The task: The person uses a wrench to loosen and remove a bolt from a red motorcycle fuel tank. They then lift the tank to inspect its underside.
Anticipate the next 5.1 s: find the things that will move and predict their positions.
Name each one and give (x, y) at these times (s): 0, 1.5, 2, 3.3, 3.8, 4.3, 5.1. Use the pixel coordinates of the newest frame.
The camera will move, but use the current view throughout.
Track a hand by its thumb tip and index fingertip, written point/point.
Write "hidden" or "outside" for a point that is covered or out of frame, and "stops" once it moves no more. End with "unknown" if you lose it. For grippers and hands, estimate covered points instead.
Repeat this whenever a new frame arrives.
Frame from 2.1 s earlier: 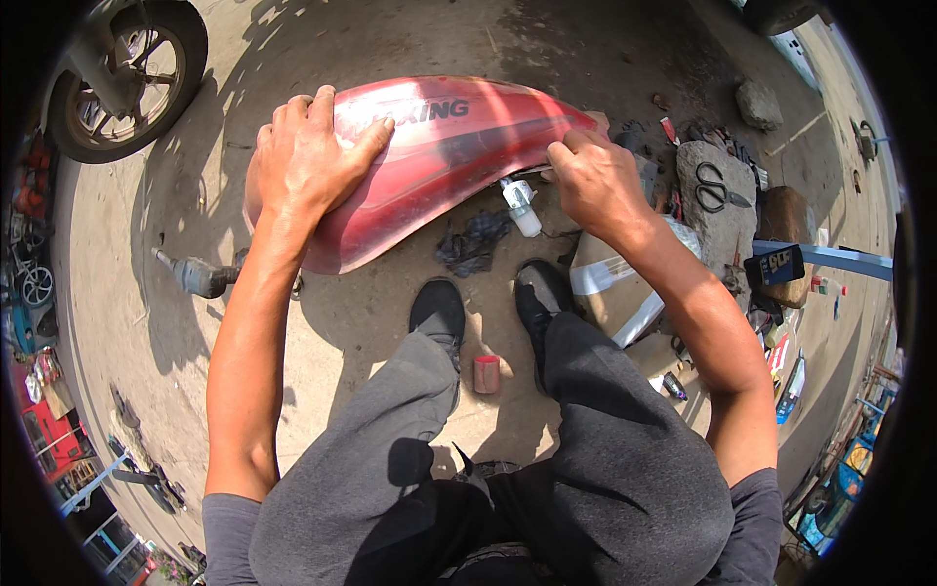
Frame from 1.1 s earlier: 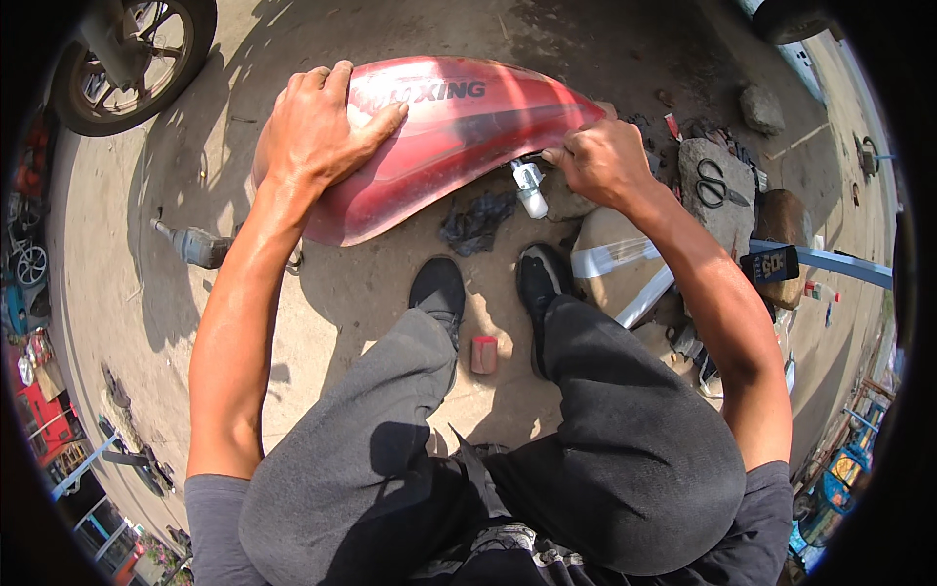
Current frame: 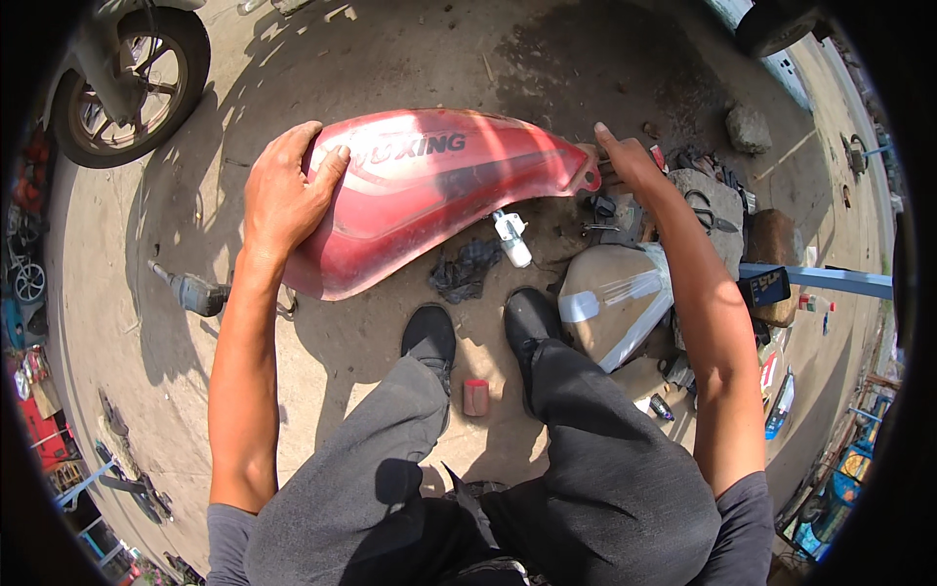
red motorcycle fuel tank: (417, 188) (420, 250) (394, 209) hidden hidden hidden hidden
left hand: (338, 151)/(313, 125) (241, 237)/(264, 230) (183, 217)/(212, 191) unknown
right hand: (595, 136)/(599, 163) (587, 182)/(586, 200) (594, 152)/(584, 171) (800, 8)/outside (772, 10)/outside (787, 3)/outside (809, 19)/(774, 0)

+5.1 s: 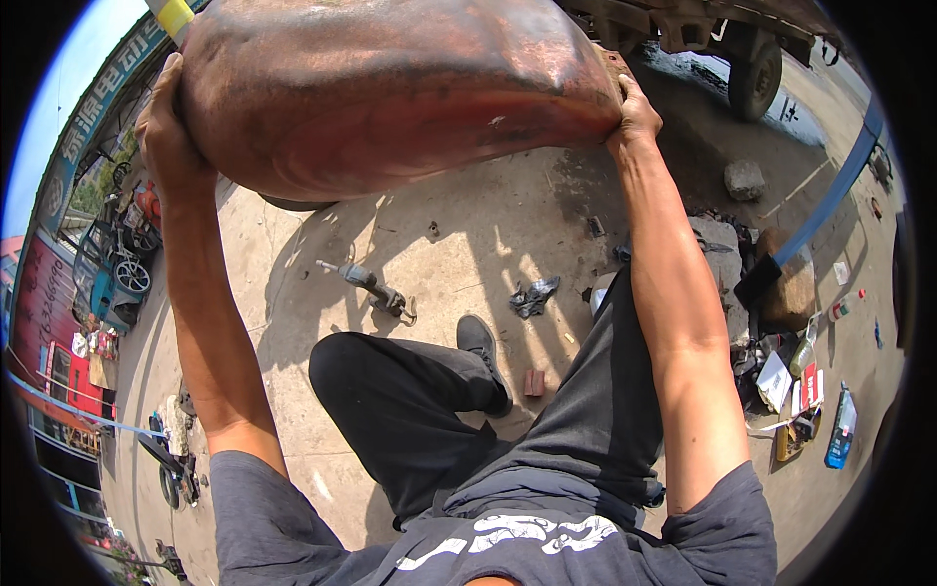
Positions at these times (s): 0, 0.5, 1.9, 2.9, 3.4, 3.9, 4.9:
red motorcycle fuel tank: (388, 91) (408, 95) (419, 120) (438, 173) (441, 178) (444, 181) (487, 224)
left hand: (164, 69)/(185, 53) (184, 86)/(201, 65) (230, 114)/(242, 98) (297, 175)/(314, 166) (308, 180)/(322, 179) (310, 171)/(324, 174) (387, 202)/(394, 203)
right hand: (620, 74)/(613, 78) (626, 74)/(623, 78) (612, 88)/(611, 90) (588, 101)/(598, 109) (583, 106)/(590, 115) (592, 133)/(597, 144) (601, 207)/(601, 222)

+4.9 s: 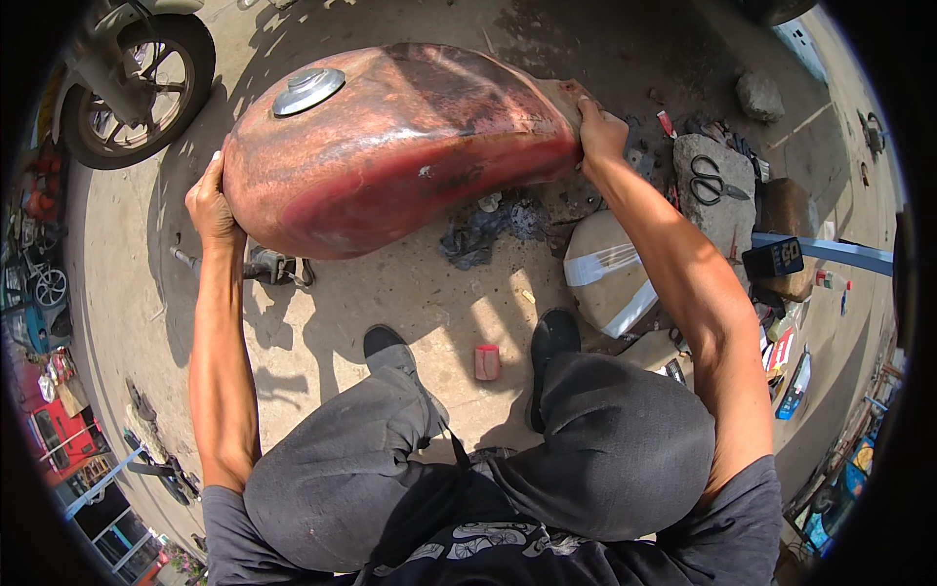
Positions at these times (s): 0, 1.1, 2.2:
red motorcycle fuel tank: (392, 144) (402, 170) (409, 167)
left hand: (216, 155)/(230, 148) (247, 178)/(259, 176) (261, 158)/(271, 165)
right hand: (582, 99)/(577, 118) (564, 108)/(563, 124) (599, 115)/(605, 129)

